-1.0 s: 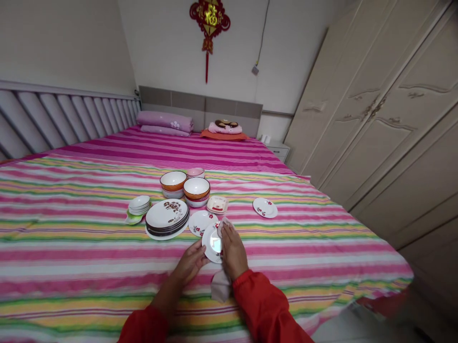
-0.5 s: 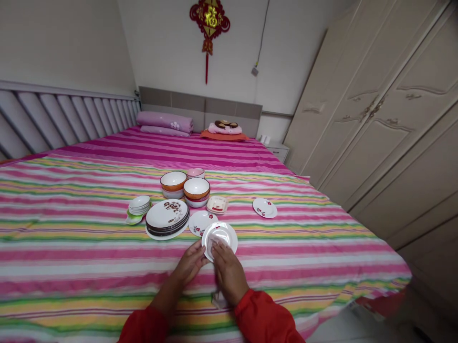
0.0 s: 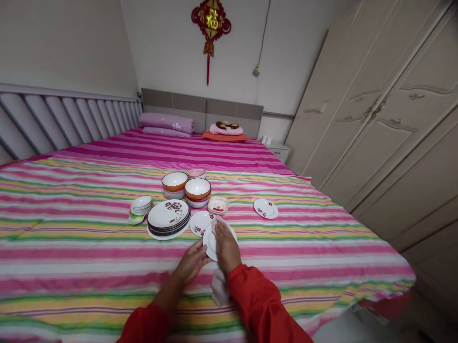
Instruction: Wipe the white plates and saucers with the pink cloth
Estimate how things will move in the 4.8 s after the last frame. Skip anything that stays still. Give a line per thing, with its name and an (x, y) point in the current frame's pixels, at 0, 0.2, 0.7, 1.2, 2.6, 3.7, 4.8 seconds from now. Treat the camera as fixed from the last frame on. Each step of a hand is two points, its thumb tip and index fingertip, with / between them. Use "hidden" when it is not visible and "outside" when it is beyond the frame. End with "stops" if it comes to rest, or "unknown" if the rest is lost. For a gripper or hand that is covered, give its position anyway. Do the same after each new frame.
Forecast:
small white plate with red flowers: (220, 242) (218, 240) (218, 240) (218, 238) (266, 208) stops
small white plate with red flowers: (203, 223) (203, 223) (203, 223) (203, 223) (203, 223) (205, 224) (208, 233)
pale pink cloth: (219, 281) (211, 244) (228, 280) (234, 274) (234, 274) (234, 276) (237, 277)
left hand: (208, 246)/(212, 238) (208, 247)/(209, 238) (206, 244)/(208, 235) (205, 244)/(205, 231) (201, 242)/(207, 234) (204, 229)/(201, 235) (209, 245)/(205, 232)
right hand: (217, 239)/(212, 224) (213, 252)/(205, 237) (238, 240)/(234, 227) (228, 234)/(236, 246) (270, 213)/(266, 219) (233, 245)/(238, 236) (239, 247)/(239, 247)

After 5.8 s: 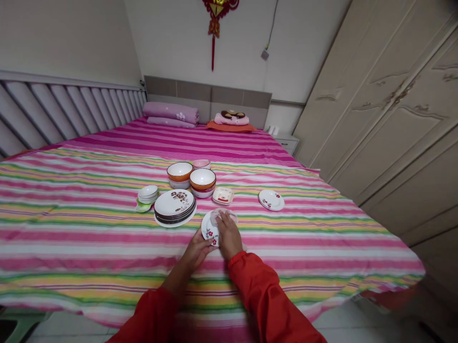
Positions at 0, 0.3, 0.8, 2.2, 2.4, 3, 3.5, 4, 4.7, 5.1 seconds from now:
small white plate with red flowers: (216, 230) (217, 228) (218, 230) (218, 231) (219, 229) (219, 231) (218, 231) (228, 222) (221, 229) (220, 229)
pale pink cloth: (218, 219) (223, 232) (214, 222) (227, 231) (221, 236) (224, 221) (217, 237) (232, 249) (239, 236) (225, 214)
left hand: (214, 239)/(211, 222) (212, 234)/(210, 224) (206, 226)/(210, 222) (206, 227)/(209, 221) (205, 227)/(209, 223) (206, 228)/(210, 222) (203, 226)/(210, 222) (206, 228)/(209, 219) (212, 234)/(213, 228) (212, 234)/(214, 229)
right hand: (220, 229)/(213, 217) (226, 248)/(217, 233) (216, 235)/(209, 220) (229, 243)/(223, 228) (221, 253)/(213, 236) (225, 234)/(221, 220) (220, 247)/(212, 238) (236, 220)/(234, 215) (246, 218)/(243, 219) (224, 218)/(220, 211)

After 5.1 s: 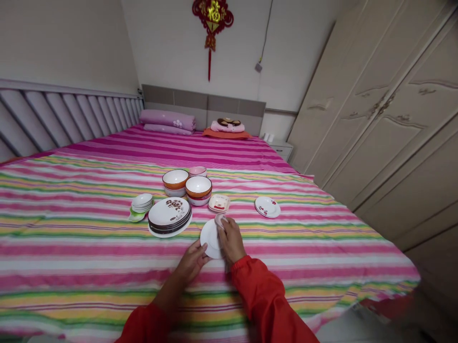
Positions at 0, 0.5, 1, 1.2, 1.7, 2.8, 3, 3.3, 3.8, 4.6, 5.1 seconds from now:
pale pink cloth: (220, 222) (204, 237) (224, 247) (230, 234) (209, 228) (214, 239) (216, 230) (227, 241) (205, 234) (227, 250) (205, 235)
right hand: (220, 227)/(216, 219) (205, 247)/(198, 237) (230, 260)/(222, 248) (235, 243)/(228, 232) (211, 236)/(204, 227) (220, 252)/(210, 239) (219, 241)/(212, 230) (230, 254)/(222, 238) (209, 244)/(202, 232) (231, 268)/(224, 251) (207, 247)/(202, 234)

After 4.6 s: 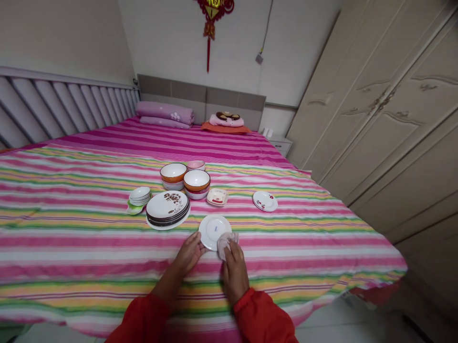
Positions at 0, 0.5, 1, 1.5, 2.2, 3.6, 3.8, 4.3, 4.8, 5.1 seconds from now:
small white plate with red flowers: (215, 232) (217, 234) (216, 235) (214, 231) (213, 235) (215, 237) (216, 237) (214, 231) (226, 223) (214, 234)
pale pink cloth: (225, 243) (203, 228) (223, 250) (219, 245) (210, 248) (217, 252) (222, 261) (218, 250) (234, 248) (226, 255)
right hand: (228, 260)/(221, 243) (205, 240)/(200, 227) (228, 230)/(223, 218) (223, 262)/(215, 246) (214, 225)/(209, 216) (221, 227)/(218, 217) (226, 242)/(227, 228) (228, 241)/(220, 229) (238, 224)/(239, 219) (229, 227)/(228, 223)

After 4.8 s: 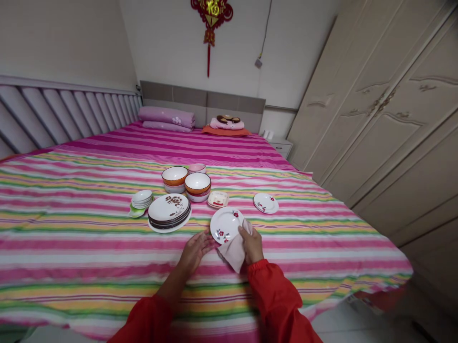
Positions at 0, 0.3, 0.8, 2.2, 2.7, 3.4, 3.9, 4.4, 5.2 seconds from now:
small white plate with red flowers: (227, 225) (215, 237) stops
pale pink cloth: (235, 251) (227, 258) (217, 226) (209, 239) (224, 229) (213, 243) (215, 224) (219, 247) (209, 241)
right hand: (239, 226)/(239, 221) (229, 229)/(229, 225) (212, 237)/(212, 222) (215, 254)/(202, 242) (228, 242)/(220, 228) (219, 257)/(207, 244) (218, 239)/(210, 224) (224, 258)/(212, 245) (214, 256)/(202, 244)

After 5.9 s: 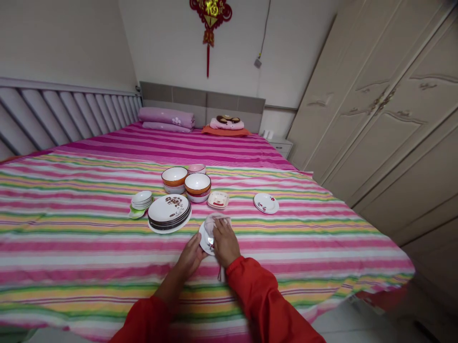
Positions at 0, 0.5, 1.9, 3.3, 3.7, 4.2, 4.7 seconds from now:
small white plate with red flowers: (215, 236) (215, 236) (214, 234) (267, 201) stops
pale pink cloth: (213, 226) (224, 243) (231, 258) stops
right hand: (217, 239)/(208, 226) (226, 260)/(219, 242) (224, 232)/(229, 241) (271, 207)/(271, 212) (245, 201)/(247, 210) (224, 204)/(227, 207) (226, 204)/(225, 207)

